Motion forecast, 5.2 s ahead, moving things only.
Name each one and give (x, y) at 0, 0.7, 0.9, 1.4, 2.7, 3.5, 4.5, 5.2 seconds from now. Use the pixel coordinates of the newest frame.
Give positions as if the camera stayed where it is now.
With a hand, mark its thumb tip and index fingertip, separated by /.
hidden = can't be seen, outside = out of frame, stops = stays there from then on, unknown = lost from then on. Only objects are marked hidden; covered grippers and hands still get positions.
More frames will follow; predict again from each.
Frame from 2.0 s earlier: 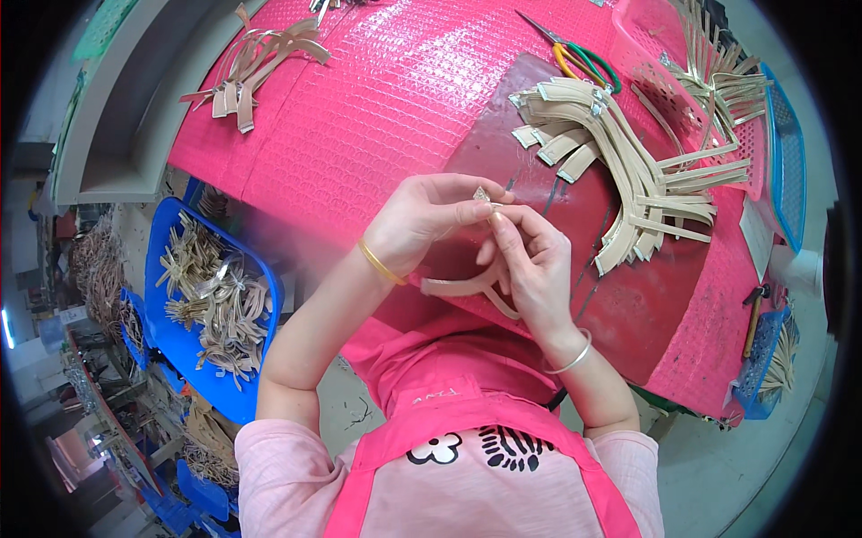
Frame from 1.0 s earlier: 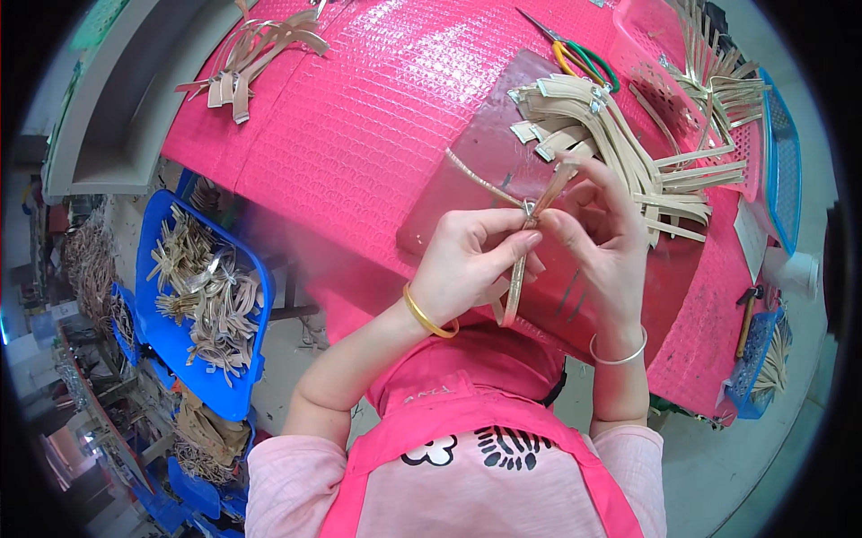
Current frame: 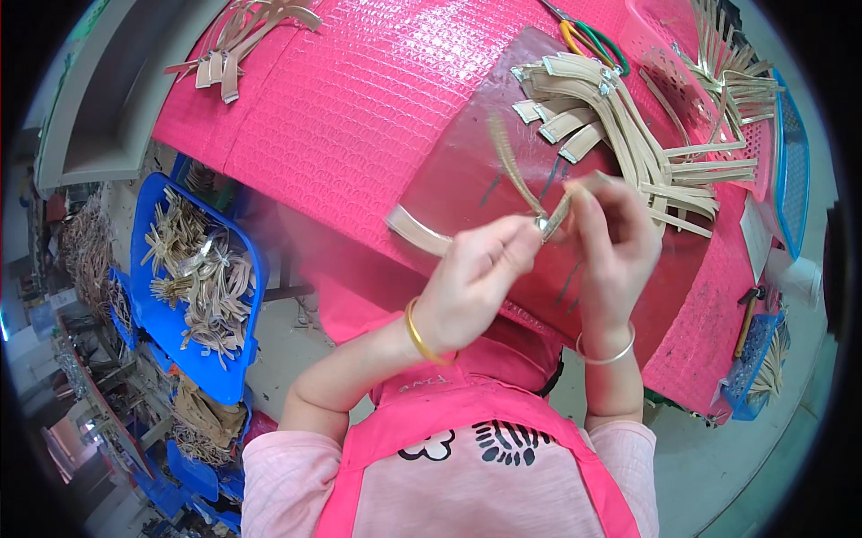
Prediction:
beige buckled sandal strap: (536, 225) (477, 205) (475, 206) (451, 205) hidden hidden hidden hidden
beige buckled sandal strap: hidden hidden hidden hidden (629, 168) (515, 211) (496, 155) (575, 171)
left hand: (535, 238)/(547, 238) (471, 211)/(466, 193) (469, 213)/(463, 198) (468, 223)/(470, 208) (589, 102)/(597, 92) (468, 133)/(468, 151) (485, 155)/(487, 127) (572, 176)/(580, 173)
right hand: (573, 196)/(574, 191) (502, 212)/(509, 226) (498, 209)/(509, 228) (452, 163)/(454, 171) (662, 233)/(671, 217) (600, 224)/(588, 226) (508, 165)/(484, 162) (590, 235)/(581, 207)

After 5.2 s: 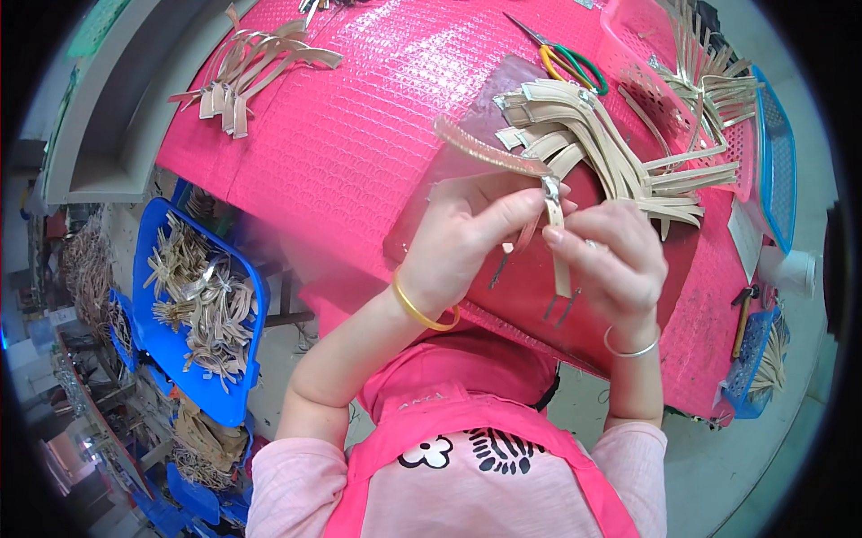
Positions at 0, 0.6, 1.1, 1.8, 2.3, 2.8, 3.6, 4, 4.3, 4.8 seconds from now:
beige buckled sandal strap: (547, 191) (544, 205) (507, 197) (493, 189) (448, 157) (264, 61) hidden hidden hidden hidden
beige buckled sandal strap: hidden hidden hidden hidden hidden hidden (621, 200) (523, 214) (498, 236) (472, 252)
beige buckled sandal strap: hidden hidden hidden hidden hidden hidden (576, 197) (570, 216) stops
left hand: (544, 196)/(552, 192) (537, 212)/(543, 212) (486, 200)/(492, 137) (488, 201)/(484, 190) (445, 182)/(454, 152) (252, 77)/(235, 65) (567, 147)/(578, 126) (450, 124)/(450, 121) (448, 158)/(456, 182) (465, 191)/(472, 190)
right hand: (565, 249)/(553, 224) (560, 194)/(564, 187) (551, 183)/(526, 193) (518, 186)/(519, 213) (427, 112)/(432, 122) (563, 135)/(545, 134) (660, 252)/(666, 240) (680, 354)/(667, 362) (537, 253)/(520, 259) (483, 204)/(464, 215)

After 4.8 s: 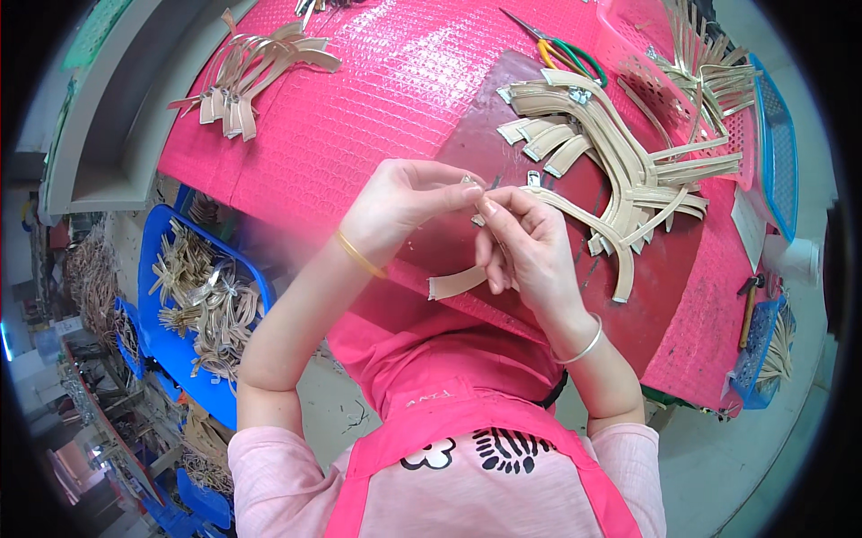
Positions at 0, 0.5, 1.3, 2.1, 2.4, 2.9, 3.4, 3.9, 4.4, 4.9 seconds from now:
beige buckled sandal strap: (478, 249) (497, 198) (535, 219) (515, 211) (486, 199) (462, 199) (452, 179) (423, 173) (274, 88) (282, 102)
left hand: (470, 188)/(477, 187) (471, 186)/(454, 163) (533, 211)/(547, 218) (517, 236)/(526, 214) (493, 226)/(500, 202) (449, 209)/(453, 185) (449, 197)/(450, 182) (409, 179)/(418, 161) (241, 85)/(238, 75) (539, 204)/(546, 186)
right hand: (488, 201)/(470, 212) (501, 201)/(476, 215) (546, 269)/(532, 251) (539, 202)/(540, 203) (532, 220)/(519, 199) (488, 211)/(492, 213) (463, 179)/(478, 183) (403, 111)/(412, 122) (453, 106)/(444, 99) (611, 246)/(616, 235)

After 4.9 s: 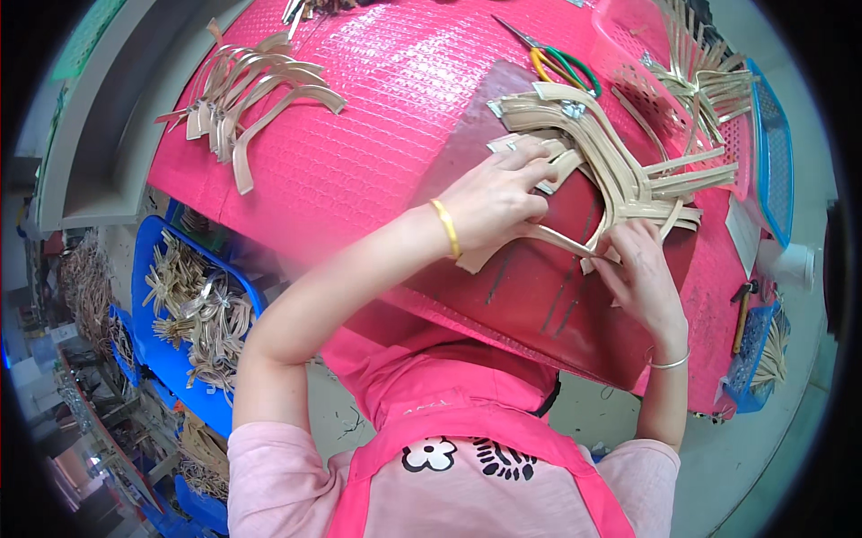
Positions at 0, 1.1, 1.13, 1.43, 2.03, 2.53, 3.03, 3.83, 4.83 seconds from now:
beige buckled sandal strap: (559, 239) (520, 262) (516, 267) (496, 270) (483, 270) (471, 263) (465, 254) (457, 248) (483, 254)
left hand: (531, 221)/(539, 203) (450, 180)/(462, 160) (452, 186)/(465, 168) (483, 177)/(482, 171) (474, 198)/(487, 182) (459, 189)/(473, 166) (447, 191)/(462, 167) (450, 192)/(460, 162) (463, 192)/(475, 179)
right hand: (604, 262)/(609, 252) (673, 241)/(645, 241) (660, 250)/(633, 255) (521, 208)/(503, 221) (492, 197)/(473, 209) (484, 204)/(463, 204) (463, 205)/(450, 208) (463, 197)/(447, 197) (477, 194)/(469, 204)

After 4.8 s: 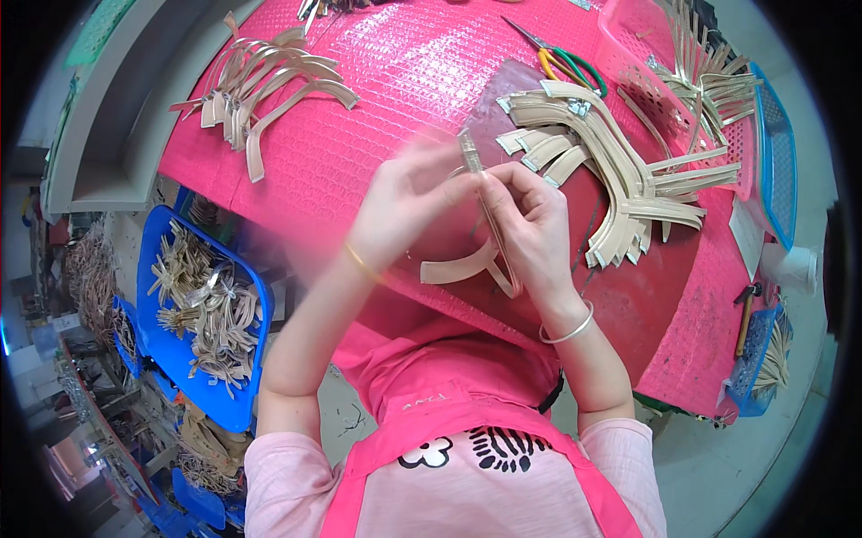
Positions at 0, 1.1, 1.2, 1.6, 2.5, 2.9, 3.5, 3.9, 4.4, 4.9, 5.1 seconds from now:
beige buckled sandal strap: (492, 235) (462, 243) (459, 237) (476, 183) (478, 185) (466, 187) (489, 207) (466, 192) (417, 179) (276, 66) hidden
bunch of beige buckled straps: (256, 83) (256, 83) (256, 83) (256, 83) (256, 83) (256, 83) (256, 83) (256, 83) (256, 83) (254, 78) (242, 65)
left hand: (473, 180)/(484, 168) (455, 217)/(451, 226) (455, 218)/(459, 219) (460, 147)/(518, 175) (471, 182)/(509, 197) (452, 201)/(464, 183) (485, 214)/(480, 195) (484, 225)/(488, 208) (357, 134)/(361, 118) (252, 68)/(250, 29) (246, 56)/(229, 26)
right hand: (486, 183)/(478, 194) (472, 169)/(464, 158) (456, 173)/(451, 168) (519, 214)/(498, 185) (511, 228)/(514, 209) (518, 181)/(493, 187) (516, 208)/(534, 231) (490, 181)/(492, 187) (377, 89)/(376, 95) (494, 199)/(488, 192) (531, 232)/(526, 219)

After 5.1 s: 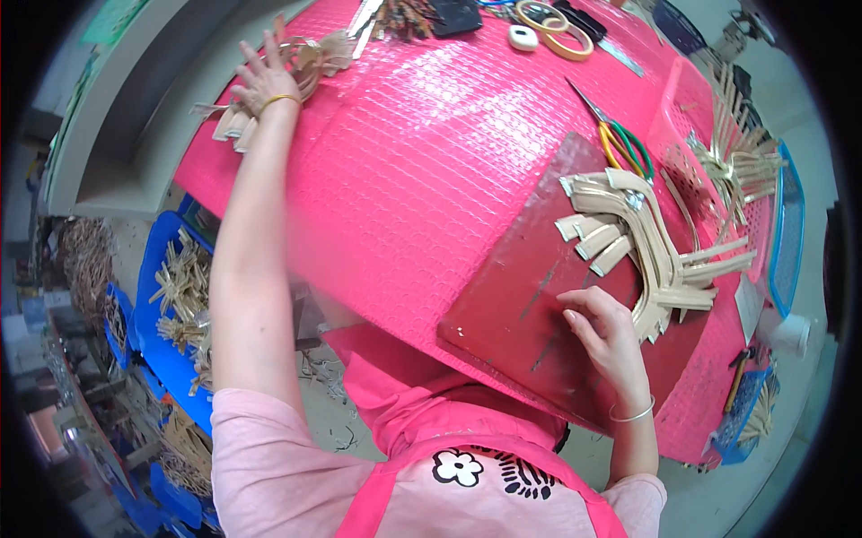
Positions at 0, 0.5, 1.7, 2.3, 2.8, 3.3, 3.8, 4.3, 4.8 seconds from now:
beige buckled sandal strap: hidden (660, 263) (557, 327) (552, 321) (547, 322) (547, 320) (563, 313) (579, 329) (572, 327)
bunch of beige buckled straps: (276, 78) (305, 99) stops
left hand: (282, 68)/(268, 31) (589, 196)/(618, 179) (536, 252)/(523, 273) (539, 273)/(544, 272) (537, 273)/(548, 274) (545, 295)/(556, 282) (546, 323)/(541, 321) (578, 320)/(591, 323) (572, 323)/(584, 323)
right hand: (572, 314)/(569, 301) (671, 295)/(677, 286) (569, 325)/(553, 318) (556, 319)/(541, 319) (548, 322)/(533, 325) (559, 306)/(538, 301) (564, 325)/(549, 309) (581, 366)/(580, 352) (582, 360)/(587, 355)

